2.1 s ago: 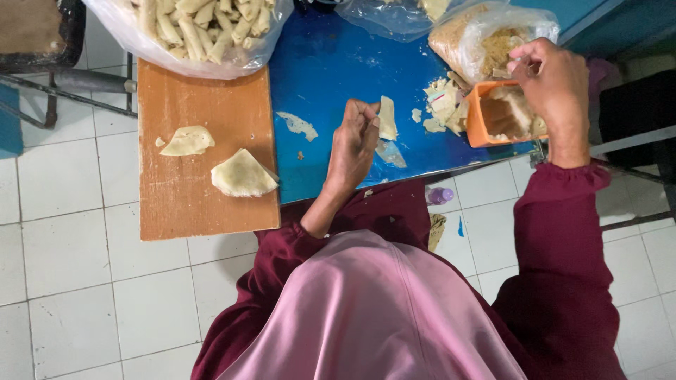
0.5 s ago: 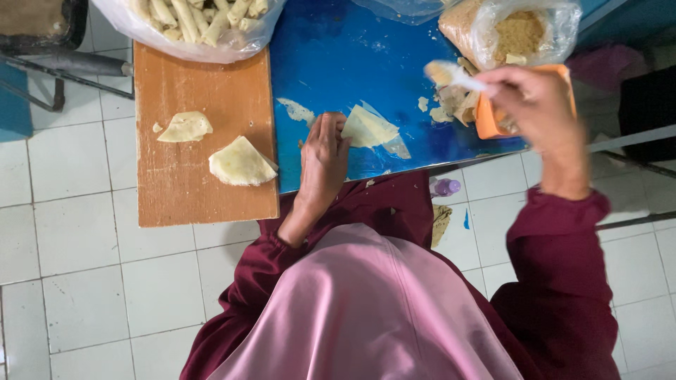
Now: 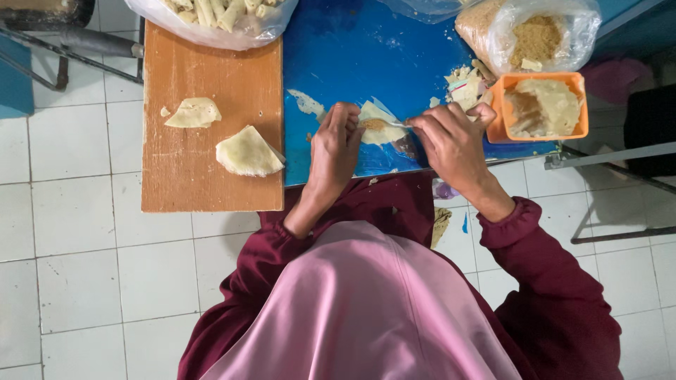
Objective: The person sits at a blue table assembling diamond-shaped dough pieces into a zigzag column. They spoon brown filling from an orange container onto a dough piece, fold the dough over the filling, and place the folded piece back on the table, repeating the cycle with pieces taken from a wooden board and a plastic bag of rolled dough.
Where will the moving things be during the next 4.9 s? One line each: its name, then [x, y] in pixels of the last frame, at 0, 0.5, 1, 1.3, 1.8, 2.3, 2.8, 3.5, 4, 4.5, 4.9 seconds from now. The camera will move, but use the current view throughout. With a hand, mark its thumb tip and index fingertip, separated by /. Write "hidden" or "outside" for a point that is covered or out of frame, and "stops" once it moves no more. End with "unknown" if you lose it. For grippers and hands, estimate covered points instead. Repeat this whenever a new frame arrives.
white plastic spoon: [394, 125] [485, 89] [546, 56] stops
dough wrapper with brown filling: [378, 126] [382, 126] [382, 125] [381, 127] [376, 128] [376, 120] [374, 123] [373, 116] [375, 99] hidden hidden
pale diamond-shaped dough wrapper: [248, 153] [248, 153] [248, 153] [248, 153] [248, 153] [248, 153] [248, 153] [248, 153] [248, 153] [248, 153] [266, 154]
left hand: [360, 128]/[355, 113] [373, 142]/[363, 122] [371, 146]/[370, 117] [376, 147]/[373, 116] [379, 150]/[373, 119] [366, 129]/[367, 124] [369, 137]/[368, 126] [359, 120]/[363, 116] [264, 148]/[236, 125] [250, 156]/[230, 140] [251, 139]/[245, 137]
right hand: [416, 127]/[411, 125] [516, 112]/[510, 108] [439, 125]/[434, 118] [405, 142]/[401, 124] [388, 142]/[392, 122] [386, 121]/[387, 116] [381, 136]/[379, 125] [383, 126]/[378, 115] [379, 111]/[372, 79] unknown

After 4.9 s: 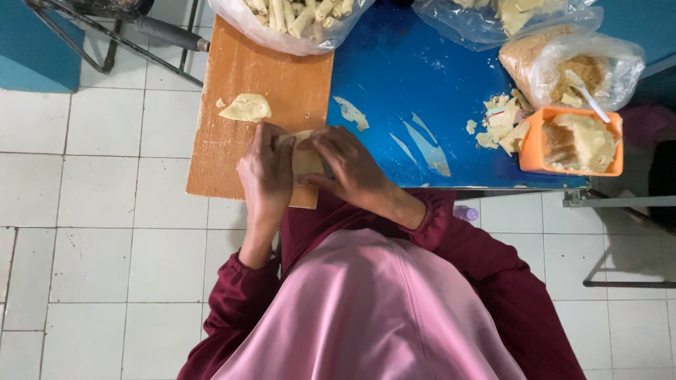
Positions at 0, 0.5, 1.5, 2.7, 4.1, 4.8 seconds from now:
pale diamond-shaped dough wrapper: [304, 154] [324, 133] [409, 126] [411, 115] stops
thin translucent dough wrapper: hidden [319, 164] [319, 164] [319, 164] [319, 164] [378, 152]
thin torn dough piece: hidden hidden hidden hidden [410, 136] [395, 186]
left hand: [288, 138]/[282, 136] [331, 147]/[319, 121] [396, 133]/[395, 112] [394, 128]/[389, 116] [385, 144]/[379, 119] [362, 154]/[354, 138]
right hand: [303, 179]/[306, 144] [341, 154]/[341, 139] [429, 120]/[425, 110] [423, 118]/[421, 116] [429, 131]/[433, 129] [413, 176]/[417, 173]

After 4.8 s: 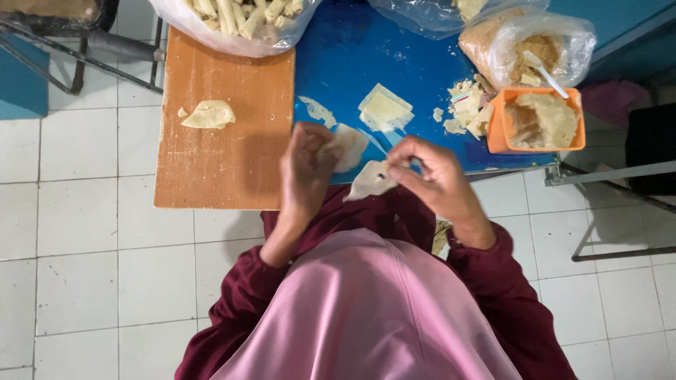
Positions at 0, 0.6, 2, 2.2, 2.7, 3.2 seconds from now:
thin translucent dough wrapper: [344, 147] [373, 154] [382, 131] stops
thin torn dough piece: [372, 180] [380, 148] hidden hidden hidden hidden
left hand: [337, 152]/[327, 137] [365, 148]/[358, 123] [383, 167]/[381, 132] [383, 167]/[381, 131] [388, 167]/[379, 133] [388, 168]/[381, 143]
right hand: [388, 169]/[392, 166] [393, 151]/[396, 147] [504, 168]/[523, 147] [506, 164]/[522, 153] [425, 145]/[396, 121] [418, 137]/[380, 120]

